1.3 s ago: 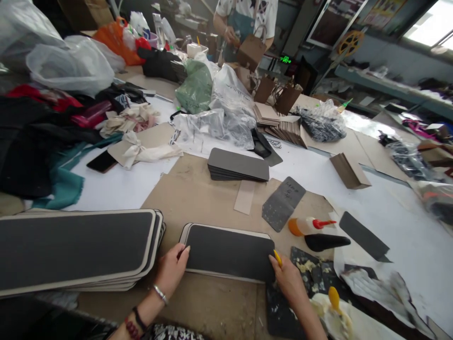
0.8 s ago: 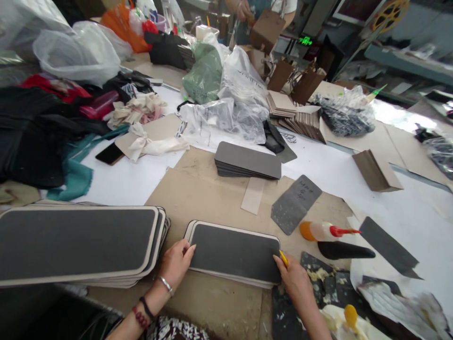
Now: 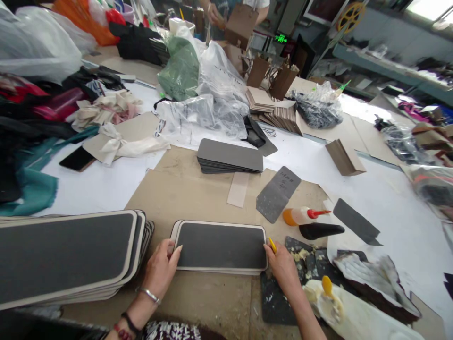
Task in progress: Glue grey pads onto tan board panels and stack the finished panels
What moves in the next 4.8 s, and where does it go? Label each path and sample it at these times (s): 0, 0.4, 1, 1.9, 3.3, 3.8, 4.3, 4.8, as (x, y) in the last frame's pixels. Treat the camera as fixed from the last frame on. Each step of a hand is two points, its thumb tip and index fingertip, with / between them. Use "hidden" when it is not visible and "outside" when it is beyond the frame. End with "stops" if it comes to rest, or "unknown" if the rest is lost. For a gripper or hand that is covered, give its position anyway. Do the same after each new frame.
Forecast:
grey rounded pad: (221, 246) (222, 247) (214, 255) (214, 254) (216, 255) (218, 254) (220, 255) (213, 253)
tan board panel: (221, 246) (221, 249) (213, 256) (214, 254) (215, 256) (217, 255) (218, 256) (213, 253)
left hand: (179, 247)/(175, 248) (170, 251)/(174, 245) (167, 257)/(165, 259) (169, 254)/(164, 260) (169, 252)/(167, 258) (168, 257)/(169, 249) (171, 259)/(170, 247) (176, 251)/(174, 252)
right hand: (268, 246)/(268, 250) (267, 246)/(266, 250) (259, 247)/(264, 254) (257, 247)/(262, 253) (255, 247)/(262, 255) (255, 247)/(263, 255) (254, 247)/(263, 256) (259, 249)/(265, 258)

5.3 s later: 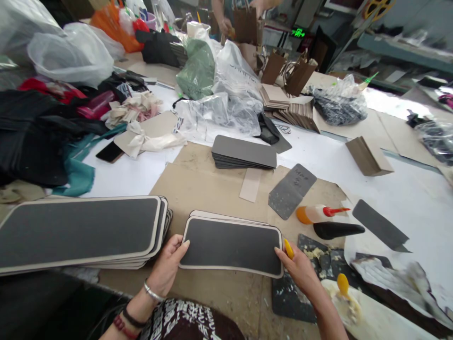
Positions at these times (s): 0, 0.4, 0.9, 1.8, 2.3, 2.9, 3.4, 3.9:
grey rounded pad: (231, 246) (233, 262) (242, 270) (230, 287) (211, 253) (211, 295) (223, 287) (221, 282)
tan board panel: (231, 246) (233, 262) (242, 270) (230, 287) (211, 253) (211, 295) (223, 287) (221, 282)
yellow-handled glue brush: (289, 249) (303, 260) (314, 275) (328, 315) (364, 289) (312, 310) (283, 289) (282, 289)
left hand: (193, 242)/(190, 245) (191, 248)/(184, 253) (198, 255)/(193, 259) (165, 289)/(166, 272) unknown
right hand: (277, 249)/(281, 255) (285, 255)/(291, 261) (297, 271)/(307, 277) (305, 307)/(318, 316) (314, 290)/(320, 292) (297, 304)/(306, 312) (273, 289)/(276, 295) (271, 293)/(276, 303)

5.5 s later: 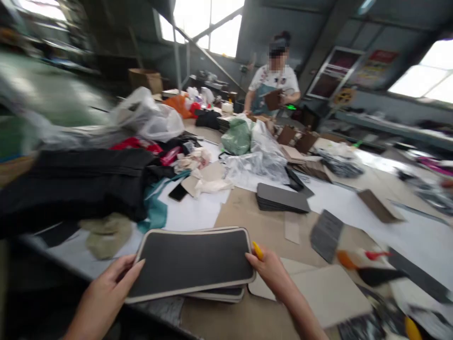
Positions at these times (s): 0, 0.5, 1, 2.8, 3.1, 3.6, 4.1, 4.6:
yellow-handled glue brush: (258, 251) (312, 287) outside hidden hidden hidden (285, 280) (340, 277)
tan board panel: (326, 295) (326, 295) (326, 295) hidden hidden (285, 279) (287, 281) (286, 284)
right hand: (248, 254)/(253, 260) (305, 277)/(301, 288) (323, 314)/(325, 330) unknown

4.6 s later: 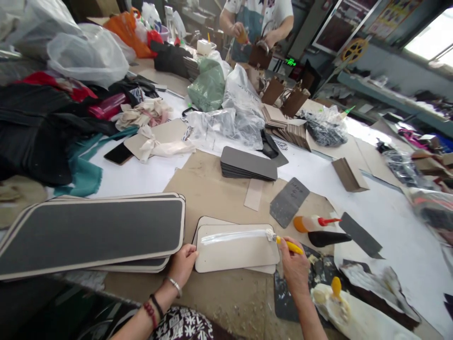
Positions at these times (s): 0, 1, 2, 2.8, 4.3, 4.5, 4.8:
yellow-handled glue brush: (287, 244) (274, 275) (294, 251) (246, 238) (257, 167) (262, 173) (261, 276)
grey rounded pad: (248, 161) (248, 161) (248, 161) (248, 161) (248, 158) (253, 160) (256, 240)
right hand: (284, 241)/(282, 241) (269, 272)/(268, 267) (290, 247)/(289, 247) (243, 235)/(242, 235) (259, 167)/(258, 169) (265, 175)/(264, 178) (271, 262)/(263, 264)

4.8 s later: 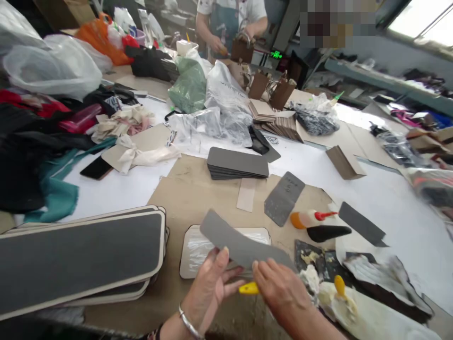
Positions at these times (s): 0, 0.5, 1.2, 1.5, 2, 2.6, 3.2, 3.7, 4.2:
yellow-handled glue brush: (253, 288) (296, 307) (274, 249) (272, 248) (272, 247) (276, 249) (281, 252) (281, 256) (282, 259)
tan board panel: (223, 251) (223, 251) (223, 251) (223, 251) (223, 251) (228, 252) (229, 251) (228, 256) (229, 259)
grey rounded pad: (244, 248) (245, 280) (228, 249) (228, 248) (231, 248) (229, 251) (229, 250) (228, 255) (230, 259)
left hand: (227, 254)/(228, 248) (220, 280)/(218, 277) (189, 256)/(184, 268) (190, 254)/(183, 265) (191, 253)/(183, 264) (190, 256)/(183, 255) (187, 255)/(185, 252) (185, 254)/(183, 258) (189, 254)/(186, 259)
right hand: (264, 271)/(256, 274) (286, 301)/(283, 316) (268, 251)/(270, 256) (267, 251)/(270, 257) (268, 251)/(269, 256) (271, 252)/(273, 254) (276, 254)/(275, 258) (272, 258)/(276, 267) (273, 260)/(275, 272)

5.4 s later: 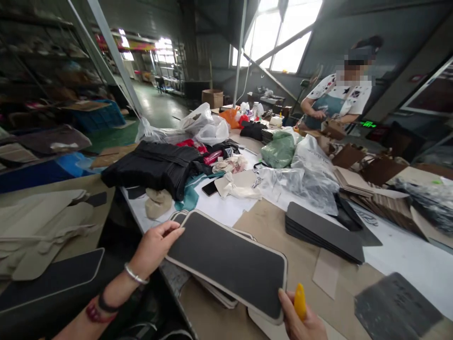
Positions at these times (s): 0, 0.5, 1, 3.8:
yellow-handled glue brush: hidden (267, 287) (316, 333) outside
tan board panel: (226, 263) (197, 248) stops
grey rounded pad: (226, 263) (197, 249) stops
tan board panel: (273, 326) (273, 326) (273, 326) outside

